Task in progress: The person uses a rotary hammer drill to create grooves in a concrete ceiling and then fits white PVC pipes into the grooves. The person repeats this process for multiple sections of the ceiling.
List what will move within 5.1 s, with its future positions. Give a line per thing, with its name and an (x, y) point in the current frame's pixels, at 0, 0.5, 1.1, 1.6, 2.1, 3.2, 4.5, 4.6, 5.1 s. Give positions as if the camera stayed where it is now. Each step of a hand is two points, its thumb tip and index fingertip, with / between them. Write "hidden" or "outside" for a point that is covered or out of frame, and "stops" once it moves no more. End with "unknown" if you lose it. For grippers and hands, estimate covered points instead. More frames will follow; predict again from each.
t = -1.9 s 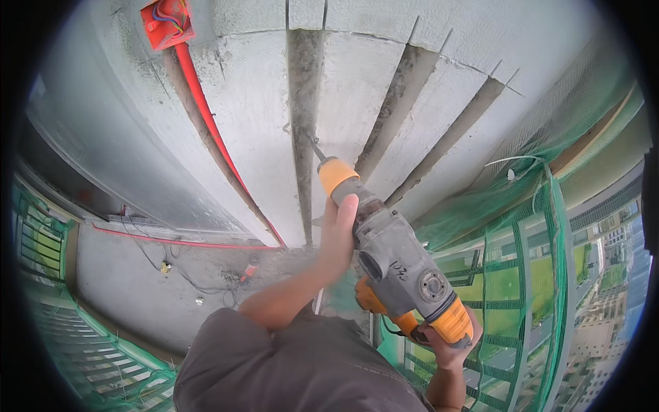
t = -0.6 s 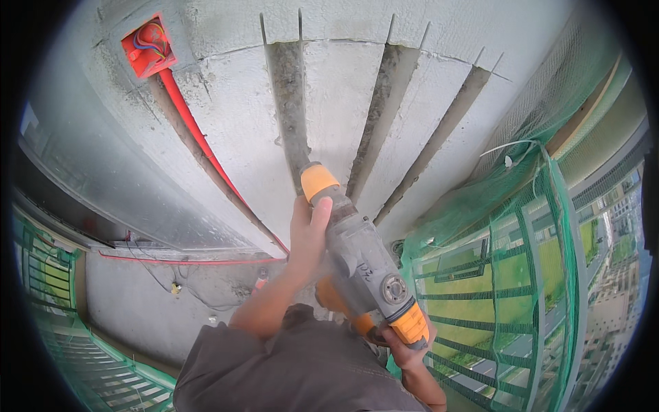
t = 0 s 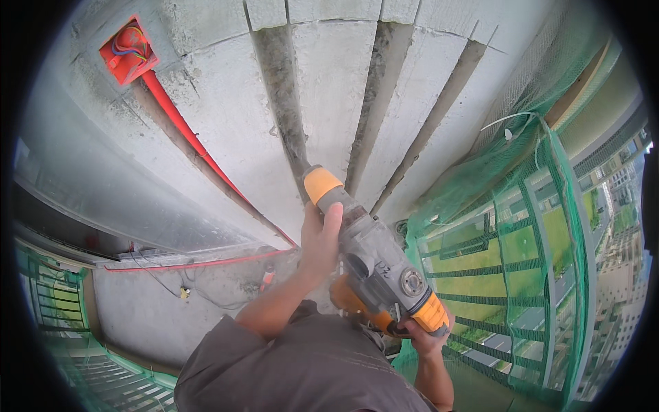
grey and orange rotary hammer drill: (373, 255) (360, 258) (323, 280) (343, 278) (342, 279) (328, 292) (353, 271) (349, 259) (357, 267)
left hand: (333, 205)/(331, 199) (319, 198)/(318, 200) (306, 208)/(310, 210) (318, 212)/(319, 210) (317, 210)/(325, 209) (299, 218)/(332, 232) (309, 219)/(342, 227) (304, 212)/(338, 218) (318, 223)/(346, 233)
right hand: (403, 324)/(416, 304) (377, 327)/(397, 307) (316, 351)/(338, 339) (346, 345)/(362, 329) (344, 350)/(361, 334) (314, 372)/(338, 360) (368, 356)/(387, 334) (369, 344)/(385, 319) (377, 335)/(391, 315)

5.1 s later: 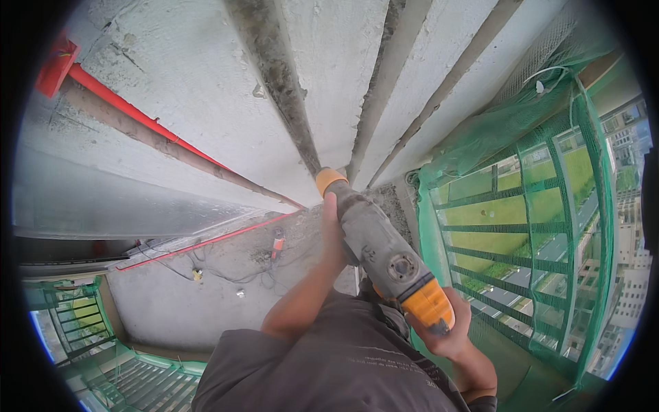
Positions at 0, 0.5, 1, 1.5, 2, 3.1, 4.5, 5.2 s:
grey and orange rotary hammer drill: (377, 242) (342, 264) (373, 288) (336, 262) (344, 233) (383, 262) (384, 206) (383, 156)
left hand: (324, 192)/(358, 199) (301, 205)/(324, 209) (340, 224)/(346, 213) (306, 196)/(324, 194) (294, 175)/(334, 184) (340, 205)/(345, 197) (305, 188)/(344, 144) (307, 156)/(350, 121)
right hand: (408, 320)/(422, 296) (361, 349)/(381, 333) (378, 363)/(395, 348) (335, 344)/(355, 329) (348, 333)/(382, 307) (405, 335)/(422, 319) (446, 332)/(475, 258) (501, 228)/(481, 157)

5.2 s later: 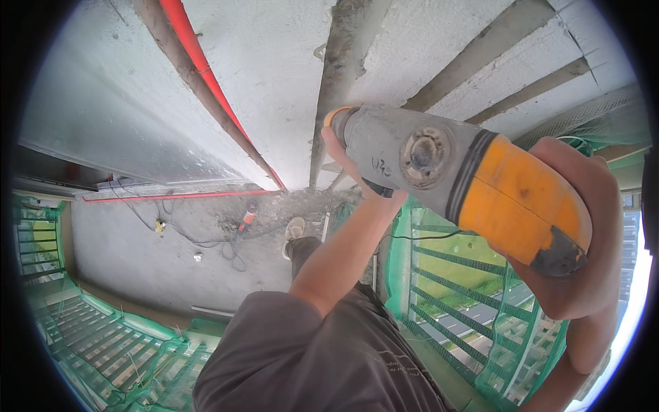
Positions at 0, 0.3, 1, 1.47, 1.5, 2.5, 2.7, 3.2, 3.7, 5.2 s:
grey and orange rotary hammer drill: (417, 160) (409, 256) (415, 247) (412, 209) (409, 206) (398, 228) (395, 225) (386, 186) (375, 153) (403, 268)
left hand: (324, 136)/(380, 116) (344, 195)/(391, 205) (344, 178)/(387, 167) (320, 158)/(382, 131) (321, 154)/(383, 128) (323, 172)/(372, 158) (321, 169)/(375, 151) (293, 144)/(342, 129) (284, 132)/(331, 110) (342, 217)/(363, 214)
right hand: (518, 254)/(527, 189) (451, 336)/(462, 315) (449, 348)/(469, 320) (471, 350)/(492, 303) (473, 352)/(495, 302) (430, 324)/(451, 300) (429, 319)/(451, 303) (472, 307)/(483, 262) (465, 262)/(475, 227) (438, 323)/(445, 305)

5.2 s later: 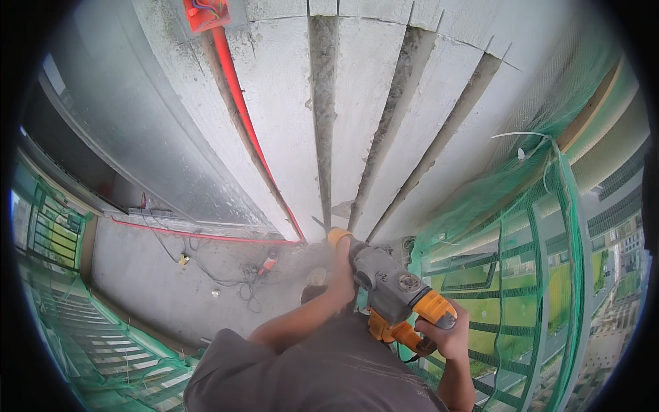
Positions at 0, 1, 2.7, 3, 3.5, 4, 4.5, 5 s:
grey and orange rotary hammer drill: (387, 280) (362, 298) (327, 286) (298, 278) (295, 273) (313, 281) (299, 270) (290, 269)
left hand: (339, 239)/(358, 240) (325, 256)/(328, 258) (312, 234)/(318, 231) (293, 226)/(303, 228) (296, 220)/(302, 220) (304, 226)/(311, 231) (296, 220)/(303, 220) (284, 214)/(293, 222)
right hand: (417, 327)/(425, 311) (396, 348)/(402, 339) (333, 355)/(352, 338) (279, 343)/(300, 331) (275, 332)/(294, 330) (305, 339)/(324, 334) (288, 334)/(306, 327) (271, 336)/(291, 330)

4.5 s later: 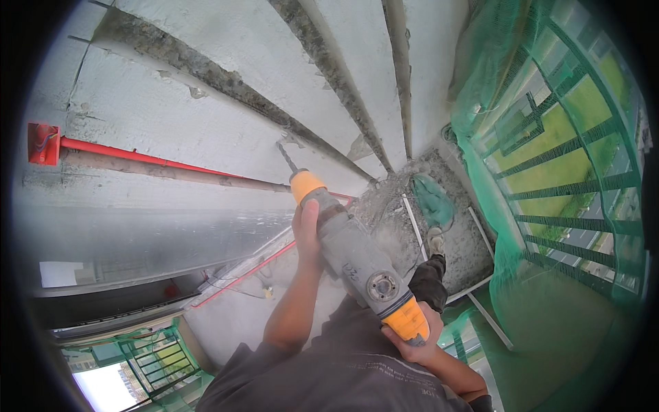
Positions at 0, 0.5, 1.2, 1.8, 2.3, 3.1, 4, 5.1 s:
grey and orange rotary hammer drill: (353, 254) (343, 261) (323, 266) (347, 241) (378, 260) (379, 259) (370, 231) (376, 232)
left hand: (313, 202)/(324, 194) (296, 205)/(316, 203) (284, 205)/(306, 205) (307, 183)/(324, 179) (324, 206)/(343, 201) (326, 209)/(348, 204) (322, 183)/(335, 176) (312, 184)/(333, 178)
right hand: (381, 332)/(398, 313) (366, 343)/(383, 327) (330, 347)/(350, 334) (363, 325)/(384, 309) (404, 342)/(424, 321) (403, 345)/(422, 326) (400, 306)/(416, 290) (423, 320)/(437, 291)

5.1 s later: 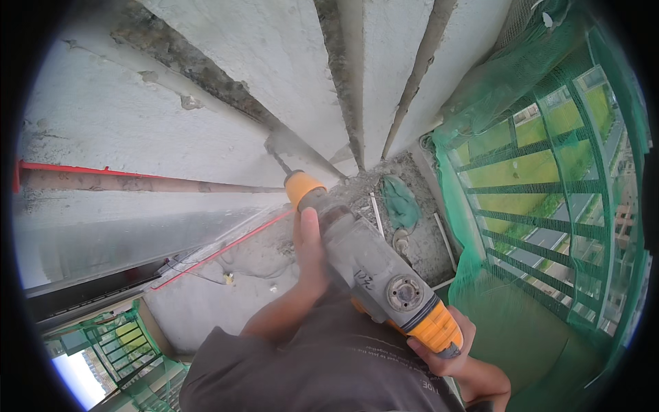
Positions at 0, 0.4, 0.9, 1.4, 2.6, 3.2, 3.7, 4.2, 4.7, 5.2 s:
grey and orange rotary hammer drill: (369, 264) (357, 261) (327, 265) (373, 280) (363, 243) (325, 260) (343, 284) (345, 272) (358, 245) (391, 273)
left hand: (305, 207)/(324, 198) (298, 202)/(320, 196) (282, 198)/(310, 197) (327, 228)/(333, 211) (306, 193)/(312, 189) (274, 185)/(305, 189) (307, 226)/(326, 223) (303, 216)/(319, 209) (298, 191)/(322, 188) (330, 212)/(355, 213)
right hand: (407, 343)/(420, 319) (386, 342)/(400, 323) (341, 350)/(362, 336) (394, 342)/(409, 326) (399, 310)/(409, 292) (348, 335)/(362, 318) (361, 352)/(376, 339) (359, 338)/(375, 326) (390, 316)/(399, 300) (420, 341)/(430, 320)

